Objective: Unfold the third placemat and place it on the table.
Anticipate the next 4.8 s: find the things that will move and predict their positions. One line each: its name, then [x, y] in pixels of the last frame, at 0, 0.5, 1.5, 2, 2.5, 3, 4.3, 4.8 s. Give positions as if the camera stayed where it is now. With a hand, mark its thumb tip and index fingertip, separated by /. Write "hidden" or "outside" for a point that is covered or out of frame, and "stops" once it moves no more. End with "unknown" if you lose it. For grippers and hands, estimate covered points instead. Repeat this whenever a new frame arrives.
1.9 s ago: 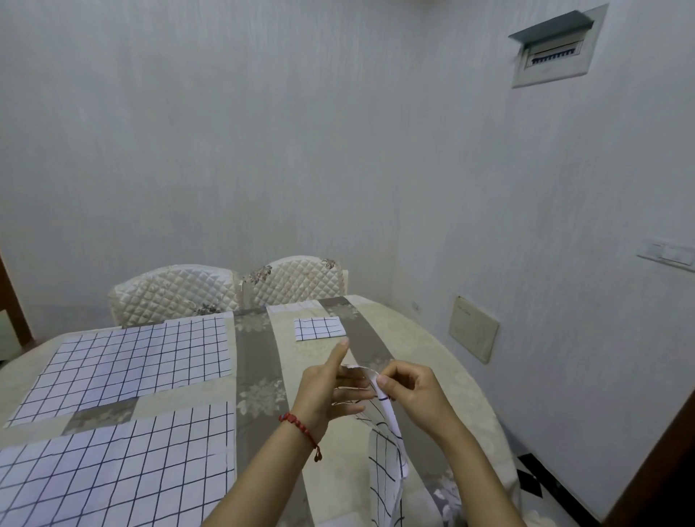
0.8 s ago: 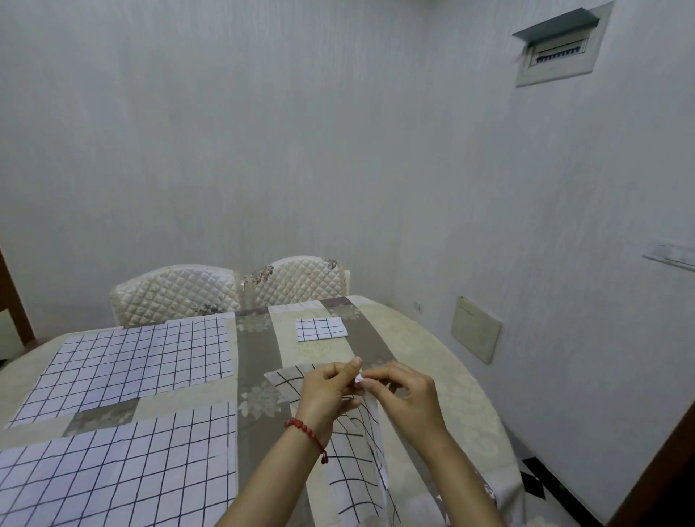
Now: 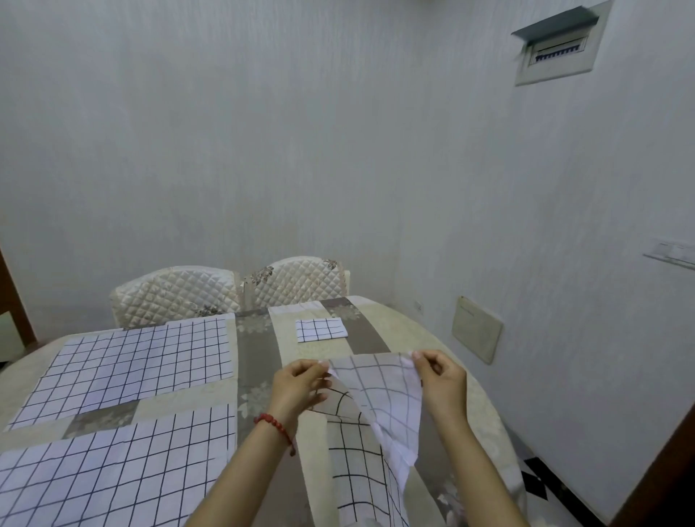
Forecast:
white grid-pattern placemat: [371, 429] [340, 408] [351, 376] [350, 432] [349, 456] [339, 462] stops
left hand: [327, 362]/[327, 367] [244, 334]/[243, 336] [220, 374]/[220, 378] [255, 492]/[255, 496] [256, 476]/[256, 471] [330, 446]/[319, 443] [372, 421]/[361, 409] [361, 448]/[350, 432]
right hand: [415, 352]/[410, 355] [428, 319]/[426, 326] [466, 357]/[460, 359] [463, 430]/[464, 425] [449, 431]/[445, 429] [361, 425]/[359, 412] [400, 429]/[406, 421] [401, 429]/[406, 425]

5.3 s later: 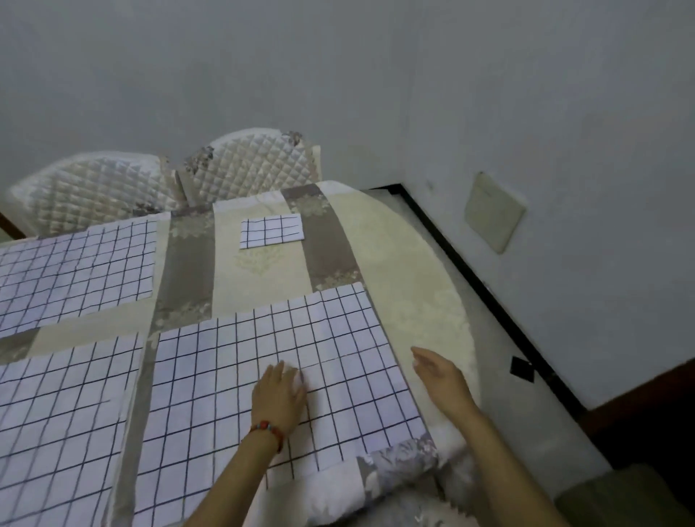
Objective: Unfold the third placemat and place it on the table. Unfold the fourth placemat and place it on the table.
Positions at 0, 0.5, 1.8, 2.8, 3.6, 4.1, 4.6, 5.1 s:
white grid-pattern placemat: [271, 230] [271, 230] [271, 230] [271, 230] [285, 208] [323, 190] [327, 175] [330, 175]
left hand: [307, 378]/[294, 369] [574, 414]/[551, 399] [474, 232]/[466, 236] [312, 214]/[303, 220] [300, 215]/[309, 211] [332, 199]/[324, 216] [326, 162]/[326, 169] [326, 182]/[333, 179]
right hand: [414, 364]/[410, 352] outside [549, 218]/[540, 221] [353, 180]/[348, 182] [317, 188]/[311, 193] [309, 174]/[316, 172] [330, 167]/[334, 159] [311, 146]/[317, 141]

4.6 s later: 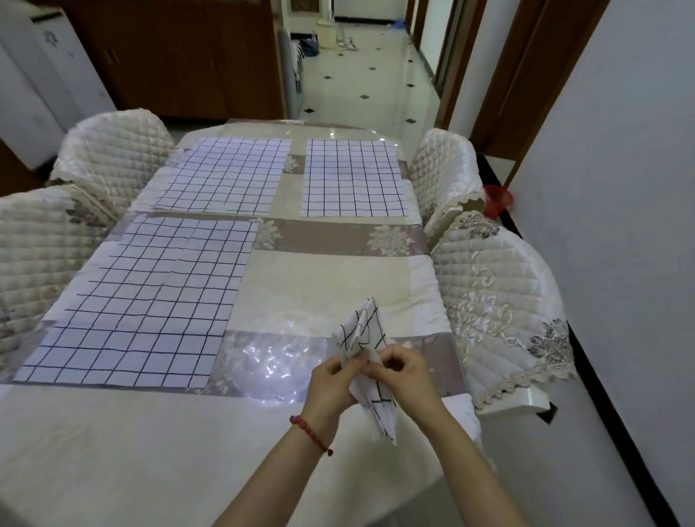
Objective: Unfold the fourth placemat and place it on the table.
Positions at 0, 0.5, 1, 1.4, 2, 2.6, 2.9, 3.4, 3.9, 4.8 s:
white grid-pattern placemat: [369, 364] [364, 368] [382, 373] [342, 345] [357, 330] [357, 310] [347, 330] [364, 338] [357, 346] [311, 212]
left hand: [366, 351]/[372, 358] [312, 338]/[312, 349] [368, 328]/[363, 320] [304, 304]/[305, 304] [339, 279]/[338, 296] [336, 277]/[330, 265] [387, 279]/[393, 278] [372, 281]/[379, 288] [343, 271]/[350, 279] [129, 144]/[135, 143]
right hand: [361, 362]/[375, 369] [415, 331]/[419, 339] [381, 322]/[384, 328] [415, 325]/[419, 331] [418, 329]/[424, 334] [406, 283]/[414, 297] [378, 283]/[399, 298] [368, 293]/[377, 298] [391, 277]/[394, 286] [459, 130]/[459, 131]

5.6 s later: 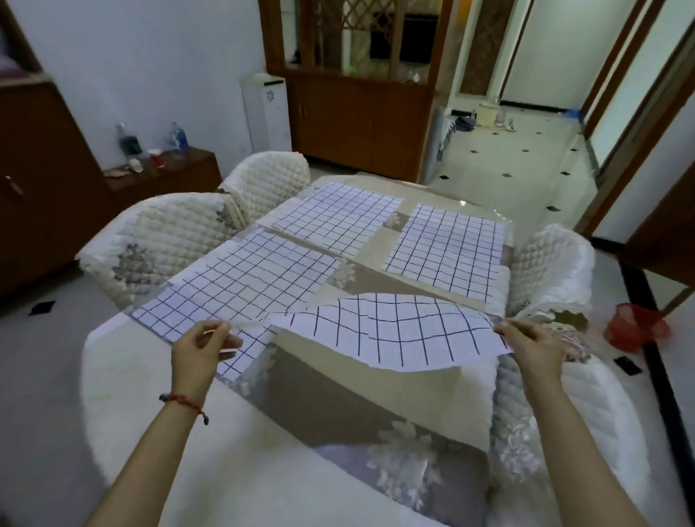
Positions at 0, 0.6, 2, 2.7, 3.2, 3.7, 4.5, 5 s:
white grid-pattern placemat: [375, 329] [372, 381] [403, 398] [399, 386] [419, 362] [415, 360] [411, 358] [410, 356]
left hand: [227, 324]/[232, 326] [241, 461]/[249, 469] [292, 465]/[300, 476] [289, 459]/[301, 475] [328, 444]/[328, 457] [327, 448]/[323, 457] [325, 447]/[318, 463] [406, 370]/[370, 362]
right hand: [498, 323]/[499, 320] [481, 364]/[480, 355] [431, 316]/[430, 315] [423, 308]/[425, 310] [431, 301]/[426, 299] [427, 300]/[424, 304] [423, 298]/[420, 295] [387, 341]/[372, 323]

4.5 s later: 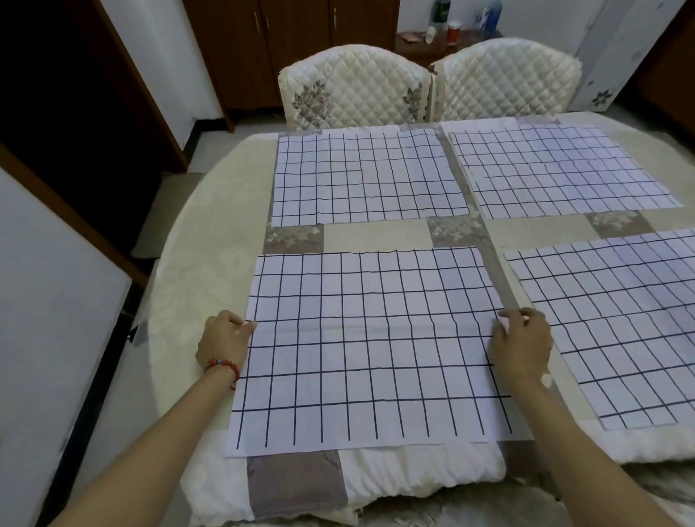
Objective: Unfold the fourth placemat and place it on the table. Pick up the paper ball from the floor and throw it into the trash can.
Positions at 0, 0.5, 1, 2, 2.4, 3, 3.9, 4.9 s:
left hand: [252, 320]/[240, 324] [361, 347]/[352, 309] [357, 341]/[339, 319] [399, 328]/[393, 298] [319, 321]/[301, 296] [447, 411]/[457, 379] outside outside
right hand: [499, 323]/[502, 317] [396, 314]/[409, 288] [395, 281]/[400, 260] [437, 343]/[451, 314] [438, 341]/[452, 315] outside outside outside

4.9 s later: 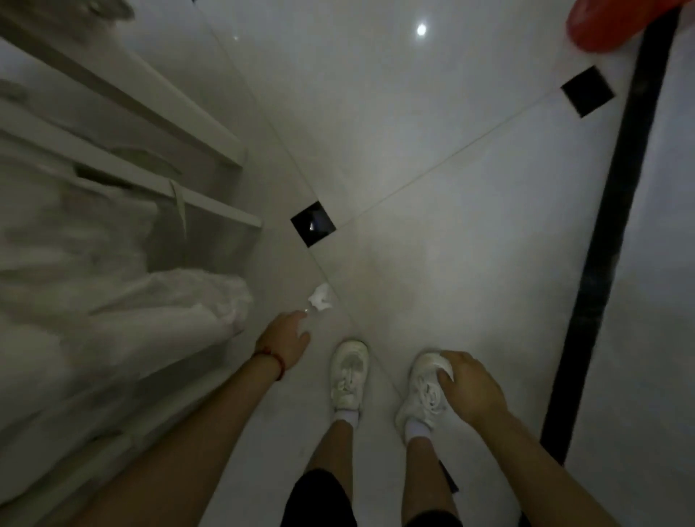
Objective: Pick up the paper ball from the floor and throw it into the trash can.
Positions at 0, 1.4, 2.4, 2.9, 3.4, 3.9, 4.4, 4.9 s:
crumpled white paper ball: [319, 297] [361, 336] [410, 246] outside outside outside [623, 3] [623, 3]
left hand: [308, 331]/[302, 311] [360, 335]/[360, 324] [529, 251]/[507, 193] outside outside outside outside outside
right hand: [439, 365]/[439, 348] [431, 332]/[431, 327] outside outside outside outside outside outside

